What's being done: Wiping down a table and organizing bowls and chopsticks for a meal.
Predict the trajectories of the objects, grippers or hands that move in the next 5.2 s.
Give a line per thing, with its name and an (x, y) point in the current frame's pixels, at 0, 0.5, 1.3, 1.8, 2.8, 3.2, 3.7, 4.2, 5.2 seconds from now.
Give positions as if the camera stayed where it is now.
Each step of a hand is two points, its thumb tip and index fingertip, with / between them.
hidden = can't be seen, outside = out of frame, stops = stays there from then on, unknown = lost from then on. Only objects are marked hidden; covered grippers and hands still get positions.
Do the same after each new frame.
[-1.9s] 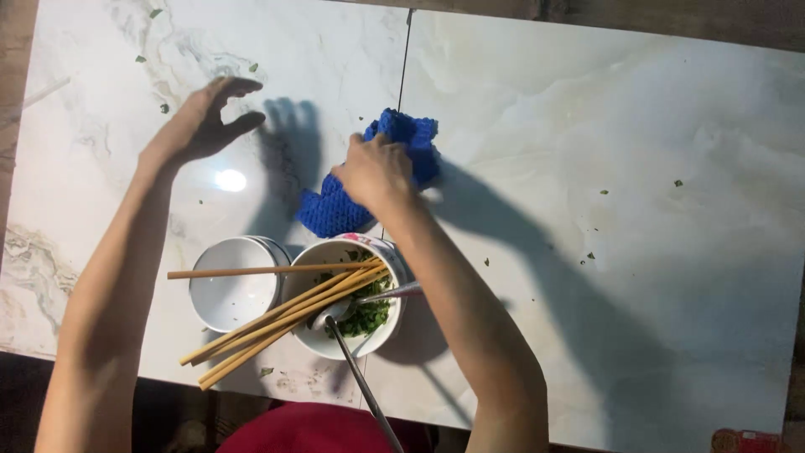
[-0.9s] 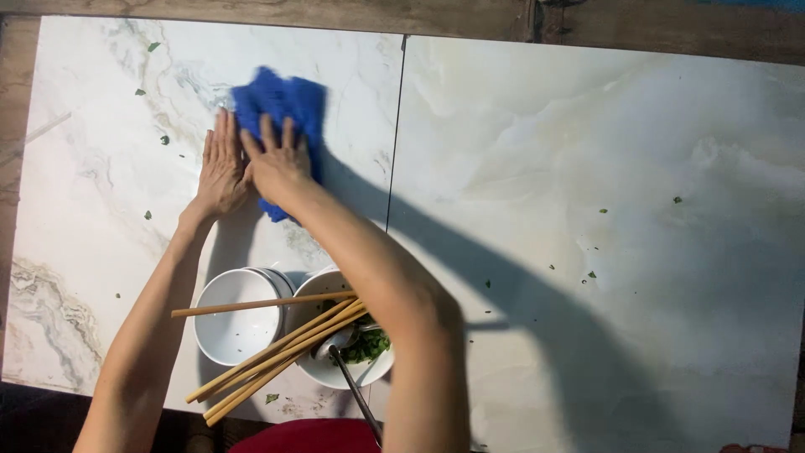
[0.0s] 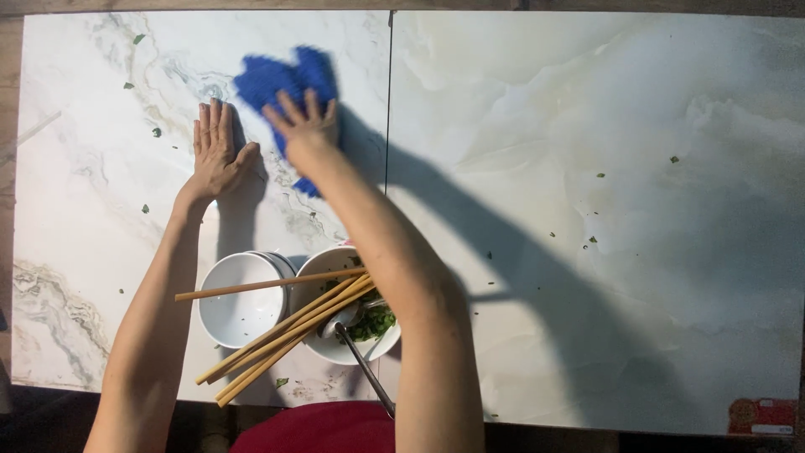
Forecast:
blue cleaning cloth: (292, 107) (336, 147) (376, 140) (389, 78) (466, 55) (311, 70) (485, 71) (306, 126) (414, 58)
left hand: (256, 145)/(224, 103) (255, 145)/(221, 105) (251, 140)/(233, 102) (271, 168)/(235, 103) (262, 165)/(217, 101) (267, 166)/(221, 106) (261, 166)/(216, 107) (222, 129)/(217, 104) (222, 134)/(216, 102)
right hand: (295, 168)/(265, 105) (308, 206)/(307, 143) (357, 205)/(345, 131) (363, 114)/(361, 55) (419, 85)/(460, 53) (283, 114)/(274, 76) (427, 87)/(449, 45) (308, 164)/(279, 137) (386, 106)/(386, 48)

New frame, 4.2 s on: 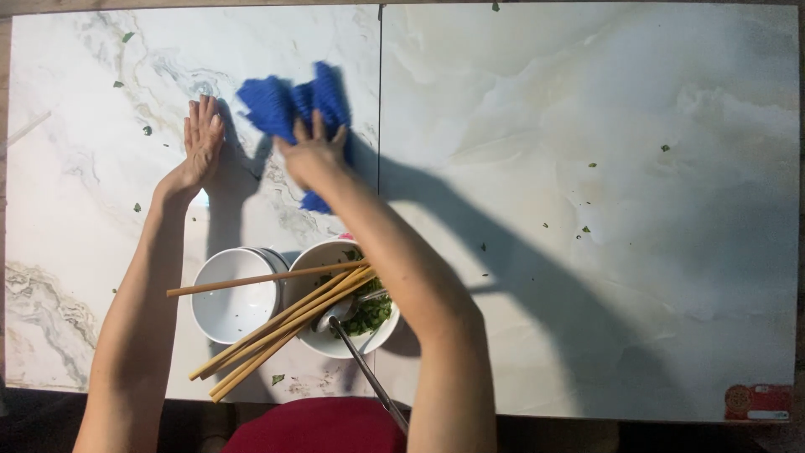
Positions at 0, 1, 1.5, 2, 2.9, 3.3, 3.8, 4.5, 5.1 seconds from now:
blue cleaning cloth: (302, 120) (411, 46) (257, 129) (471, 50) (469, 74) (253, 75) (433, 80) (473, 99) (403, 73)
left hand: (217, 123)/(211, 98) (217, 129)/(209, 97) (233, 132)/(205, 98) (264, 165)/(211, 96) (259, 173)/(217, 97) (257, 172)/(212, 98) (257, 170)/(211, 98) (227, 147)/(208, 92) (228, 154)/(211, 101)
right hand: (305, 158)/(274, 131) (383, 96)/(381, 37) (256, 174)/(235, 144) (424, 83)/(463, 29) (422, 97)/(446, 49) (235, 106)/(228, 71) (393, 94)/(414, 60) (434, 120)/(461, 69) (381, 110)/(383, 62)

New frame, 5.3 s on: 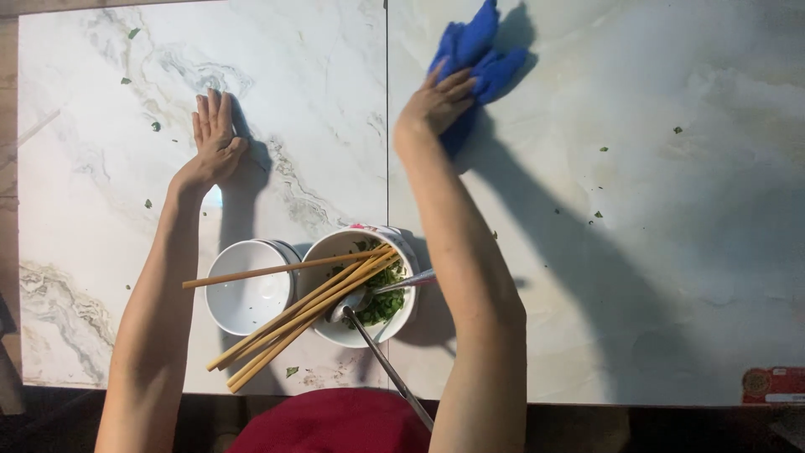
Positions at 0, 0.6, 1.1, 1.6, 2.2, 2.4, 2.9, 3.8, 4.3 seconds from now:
blue cleaning cloth: (470, 73) (416, 13) (262, 125) (487, 91) (284, 125) (273, 70) (354, 65) (407, 81) (272, 23)
left hand: (244, 143)/(224, 93) (241, 146)/(218, 92) (246, 145)/(227, 110) (245, 146)/(218, 95) (311, 180)/(316, 118) (311, 111)/(309, 59) (378, 133)/(404, 78) (408, 140)/(445, 95) (306, 51)/outside
right hand: (429, 94)/(449, 56) (382, 49)/(394, 0) (266, 172)/(243, 134) (428, 119)/(463, 66) (413, 105)/(401, 62) (416, 126)/(429, 70) (419, 133)/(444, 82) (458, 106)/(464, 82) (467, 94)/(474, 61)

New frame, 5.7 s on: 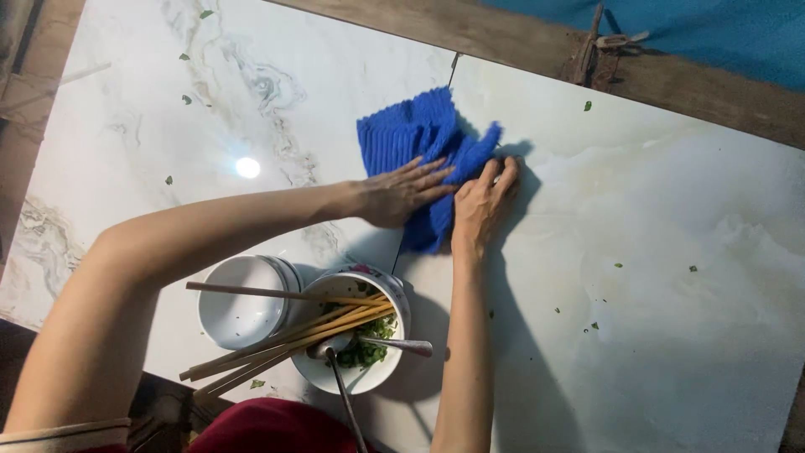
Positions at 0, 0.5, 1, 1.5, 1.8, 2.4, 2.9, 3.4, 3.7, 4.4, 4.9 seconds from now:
blue cleaning cloth: (421, 157) (284, 80) (419, 154) (327, 68) (442, 104) (370, 129) (311, 90) (388, 126) (343, 78) (333, 81) (418, 104)
left hand: (410, 223)/(454, 186) (324, 108)/(322, 63) (410, 222)/(440, 188) (359, 105)/(356, 55) (465, 159)/(476, 112) (396, 193)/(406, 135) (347, 133)/(342, 86) (398, 189)/(415, 143) (391, 106)/(375, 56) (366, 120)/(359, 65) (421, 162)/(463, 121)
right hand: (482, 177)/(491, 155) (484, 172)/(493, 153) (482, 176)/(494, 157) (487, 172)/(497, 154) (478, 172)/(497, 150) (480, 169)/(496, 145) (448, 175)/(474, 145) (458, 170)/(487, 144) (460, 174)/(491, 147) (465, 174)/(495, 148) (470, 182)/(495, 150)

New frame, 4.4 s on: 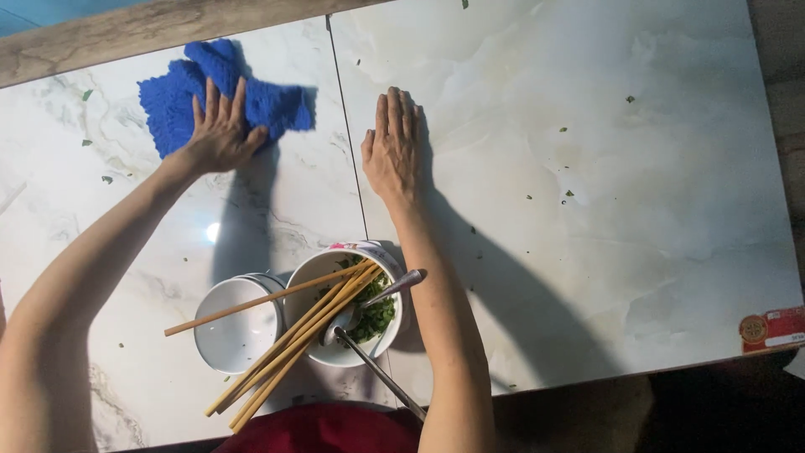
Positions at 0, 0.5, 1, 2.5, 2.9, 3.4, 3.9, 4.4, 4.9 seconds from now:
blue cleaning cloth: (216, 103) (305, 90) (260, 170) (298, 72) (225, 136) (317, 99) (207, 124) (324, 142) (270, 79)
left hand: (264, 125)/(235, 78) (337, 142)/(353, 86) (298, 227)/(309, 163) (331, 99)/(331, 48) (271, 170)/(256, 115) (341, 142)/(357, 95) (249, 149)/(231, 96) (343, 190)/(368, 143) (311, 102)/(301, 53)
right hand: (369, 132)/(384, 95) (381, 137)/(386, 97) (374, 138)/(380, 99) (381, 134)/(382, 107) (380, 138)/(381, 102) (378, 137)/(380, 105) (377, 139)/(379, 100) (379, 140)/(382, 116) (378, 141)/(383, 108)

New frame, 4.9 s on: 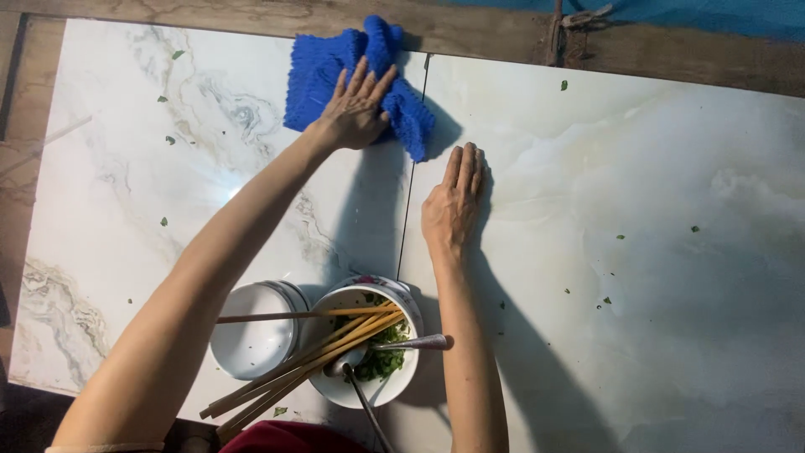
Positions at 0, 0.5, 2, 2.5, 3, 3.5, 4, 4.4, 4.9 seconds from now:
blue cleaning cloth: (355, 86) (332, 178) (304, 112) (390, 135) (380, 99) (359, 181) (370, 83) (418, 163) (351, 96)
wooden chopstick: (296, 315) (317, 276) (290, 192) (288, 184) (322, 177) (258, 123) (241, 125) stops
left hand: (388, 117)/(393, 69) (336, 250)/(376, 197) (267, 72)/(278, 65) (280, 206)/(303, 163) (272, 194)/(279, 180) (260, 153)/(257, 138) (248, 160)/(243, 142) (256, 162)/(247, 142) (255, 163)/(246, 144)
right hand: (447, 178)/(461, 148) (449, 178)/(463, 144) (485, 137)/(484, 112) (361, 188)/(364, 136) (366, 136)/(363, 101) (332, 240)/(327, 208) (356, 119)/(352, 76) (379, 192)/(402, 165) (338, 132)/(343, 97)

